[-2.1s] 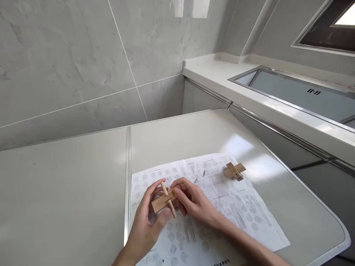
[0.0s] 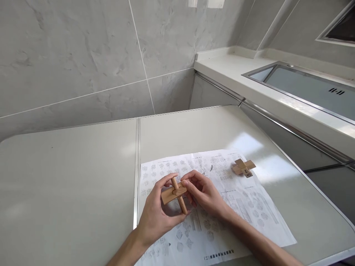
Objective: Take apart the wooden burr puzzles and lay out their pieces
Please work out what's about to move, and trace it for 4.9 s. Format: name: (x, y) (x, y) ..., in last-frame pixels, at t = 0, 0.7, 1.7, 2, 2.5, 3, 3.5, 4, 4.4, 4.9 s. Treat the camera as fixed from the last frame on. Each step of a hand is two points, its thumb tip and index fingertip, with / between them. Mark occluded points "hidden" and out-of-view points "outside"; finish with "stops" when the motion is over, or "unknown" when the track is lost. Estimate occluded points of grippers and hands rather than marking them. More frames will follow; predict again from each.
flat wooden piece with narrow side notch: (179, 191) (182, 172) (181, 172) (181, 171) (183, 173) stops
flat wooden piece with closed slot: (171, 194) (173, 187) (173, 187) (173, 187) (171, 185) (176, 191) (177, 186) (178, 185) (172, 187) (173, 186)
flat wooden piece with wide side notch: (180, 197) (175, 198) (174, 196) (173, 195) (169, 194) (175, 199) (175, 202) (185, 199) (181, 206) (182, 207)
left hand: (185, 210)/(175, 176) (186, 210)/(174, 176) (182, 208)/(177, 178) (182, 207)/(177, 178) (173, 203)/(175, 178) (182, 211)/(179, 179) (182, 219)/(175, 177) (179, 199)/(176, 175) (173, 186)/(180, 183) (172, 186)/(177, 187)
right hand: (183, 180)/(182, 185) (189, 171)/(191, 173) (188, 175)/(188, 175) (189, 175)/(188, 173) (185, 194)/(178, 170) (175, 205)/(175, 175) (179, 197)/(175, 174) (178, 195)/(179, 169) (182, 194)/(175, 176) (184, 193)/(172, 193)

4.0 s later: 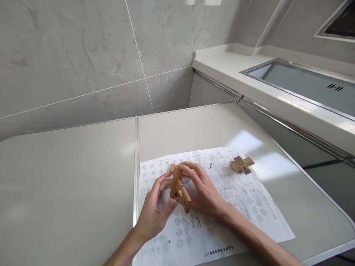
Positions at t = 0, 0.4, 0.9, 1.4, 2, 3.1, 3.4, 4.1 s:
flat wooden piece with closed slot: (176, 183) (171, 185) (172, 184) (172, 185) (171, 184) (170, 185) (171, 187) (167, 191)
flat wooden piece with wide side notch: (184, 197) (180, 203) (181, 205) (180, 205) (180, 204) (178, 205) (177, 209) (177, 192)
left hand: (177, 197)/(175, 173) (171, 184)/(178, 180) (170, 184)/(176, 185) (169, 185)/(172, 190) (168, 184)/(169, 193) (168, 184)/(168, 193) (170, 184)/(170, 191) (170, 188)/(177, 181)
right hand: (177, 193)/(177, 166) (181, 192)/(173, 174) (183, 190)/(171, 190) (182, 195)/(173, 199) (183, 194)/(176, 201) (185, 197)/(169, 194) (185, 198)/(172, 201) (175, 200)/(180, 204)

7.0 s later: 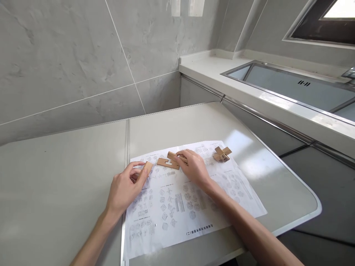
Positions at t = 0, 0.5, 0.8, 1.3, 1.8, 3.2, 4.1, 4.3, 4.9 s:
flat wooden piece with narrow side notch: (168, 163) (165, 170) (164, 171) (157, 173) (148, 169) (138, 166) stops
flat wooden piece with closed slot: (146, 171) (148, 178) (149, 178) (149, 177) (143, 173) (131, 172) stops
flat wooden piece with wide side notch: (175, 157) (173, 166) (170, 166) (164, 169) (154, 165) (145, 161) stops
pale C-shaped wooden block: (223, 154) (223, 154) (223, 154) (223, 154) (223, 154) (222, 152) (195, 159) (181, 178) (178, 188)
pale notched wooden block: (222, 154) (222, 154) (222, 154) (222, 154) (222, 154) (220, 152) (194, 161) (182, 179) (177, 189)
pale notched wooden block with number mark: (223, 157) (223, 157) (223, 157) (223, 157) (223, 157) (221, 154) (194, 162) (180, 180) (175, 191)
left hand: (149, 168)/(145, 167) (150, 171)/(146, 171) (150, 171)/(147, 169) (163, 180)/(155, 163) (159, 175)/(151, 155) (171, 192)/(173, 195) (170, 190)/(173, 194) (171, 191)/(167, 198) (171, 195)/(163, 195)
right hand: (177, 156)/(175, 158) (173, 163)/(171, 161) (172, 164)/(170, 163) (169, 169)/(164, 169) (172, 167)/(166, 169) (219, 140)/(213, 155) (176, 162)/(172, 170) (173, 177)/(177, 178) (174, 185)/(176, 183)

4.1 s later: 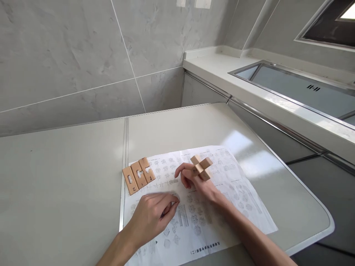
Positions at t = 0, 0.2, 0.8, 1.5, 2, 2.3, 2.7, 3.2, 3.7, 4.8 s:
pale C-shaped wooden block: (201, 167) (185, 187) (182, 198) (169, 198) (166, 192) (168, 198) (167, 197) (166, 192) (168, 190) (174, 174)
pale notched wooden block: (200, 168) (186, 188) (180, 199) (167, 197) (164, 193) (164, 200) (163, 198) (162, 194) (161, 192) (160, 188)
pale notched wooden block with number mark: (200, 170) (184, 189) (179, 201) (165, 199) (162, 192) (161, 198) (160, 196) (157, 198) (156, 199) (153, 198)
left hand: (174, 202)/(177, 207) (176, 203)/(171, 212) (176, 209)/(167, 208) (172, 204)/(166, 188) (173, 214)/(157, 174) (169, 225)/(169, 185) (173, 219)/(167, 185) (174, 210)/(160, 185) (173, 205)/(161, 179) (171, 199)/(159, 173)
right hand: (182, 170)/(177, 179) (177, 186)/(182, 188) (177, 194)/(181, 193) (172, 179)/(177, 186) (170, 195)/(176, 204) (172, 210)/(174, 210) (167, 211)/(171, 209) (168, 201)/(174, 199) (168, 202)/(168, 194) (174, 178)/(171, 173)

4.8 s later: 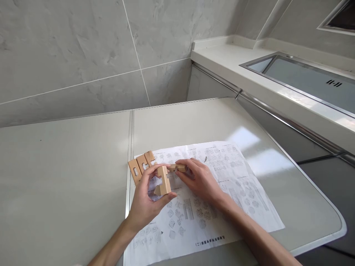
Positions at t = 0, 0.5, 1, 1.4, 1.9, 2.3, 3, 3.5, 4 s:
pale C-shaped wooden block: (178, 168) (178, 172) (179, 170) (179, 170) (179, 172) (178, 173) (166, 184) (154, 202) (153, 199)
pale notched wooden block: (165, 180) (166, 181) (170, 181) (171, 182) (171, 182) (169, 181) (157, 190) (148, 207) (145, 202)
pale notched wooden block with number mark: (158, 190) (157, 188) (163, 190) (164, 185) (165, 186) (163, 187) (152, 200) (145, 203) (137, 206)
left hand: (177, 191)/(164, 166) (177, 189)/(166, 167) (181, 192)/(171, 168) (181, 190)/(173, 167) (178, 187)/(171, 167) (177, 188)/(168, 168) (165, 202)/(157, 178) (165, 207)/(162, 185) (127, 159)/(126, 153)
right hand: (179, 171)/(176, 166) (176, 174)/(173, 170) (177, 172)/(174, 169) (178, 172)/(174, 169) (178, 173)/(175, 168) (177, 174)/(174, 170) (169, 189)/(167, 188) (170, 192)/(164, 195) (171, 187)/(167, 192)

